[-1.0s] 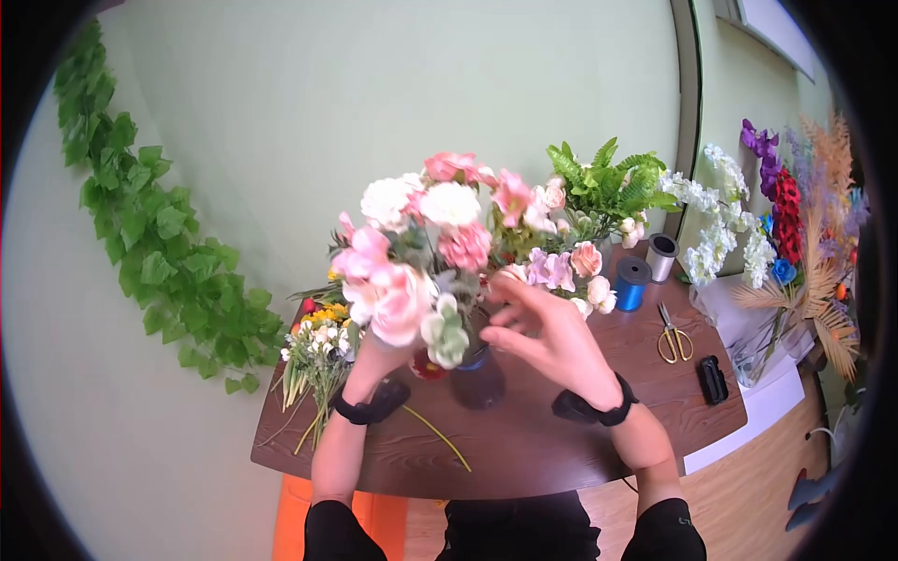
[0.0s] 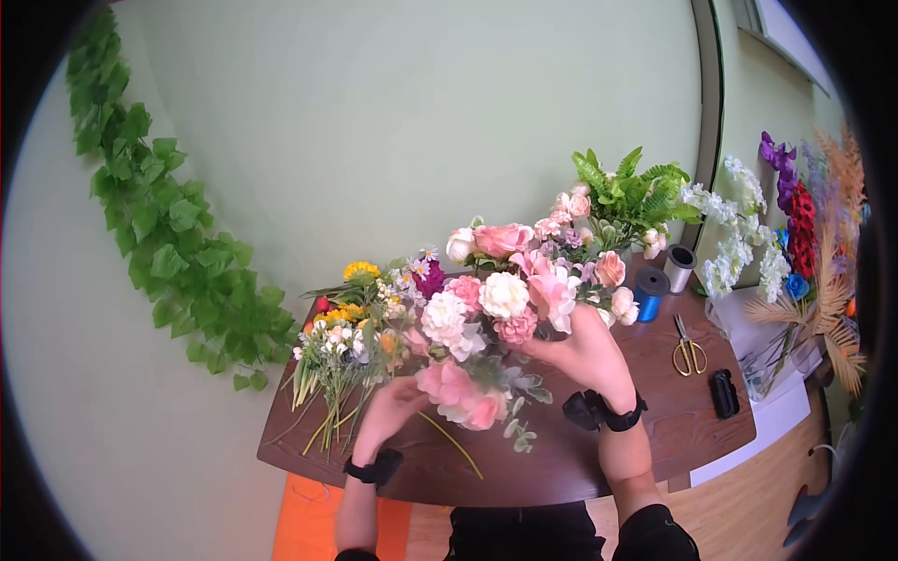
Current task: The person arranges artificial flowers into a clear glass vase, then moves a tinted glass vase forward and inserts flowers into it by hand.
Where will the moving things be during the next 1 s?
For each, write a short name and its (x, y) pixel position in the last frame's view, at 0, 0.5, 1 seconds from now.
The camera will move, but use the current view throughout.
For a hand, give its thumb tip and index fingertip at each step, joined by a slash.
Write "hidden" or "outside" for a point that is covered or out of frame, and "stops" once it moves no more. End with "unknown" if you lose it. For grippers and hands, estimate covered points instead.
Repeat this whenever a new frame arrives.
pink and white flower bouquet: (481, 320) (467, 336) (449, 325)
left hand: (425, 396)/(421, 382) (489, 386)/(491, 368) (461, 378)/(465, 361)
right hand: (523, 348)/(526, 302) (525, 363)/(535, 357) (523, 379)/(539, 383)

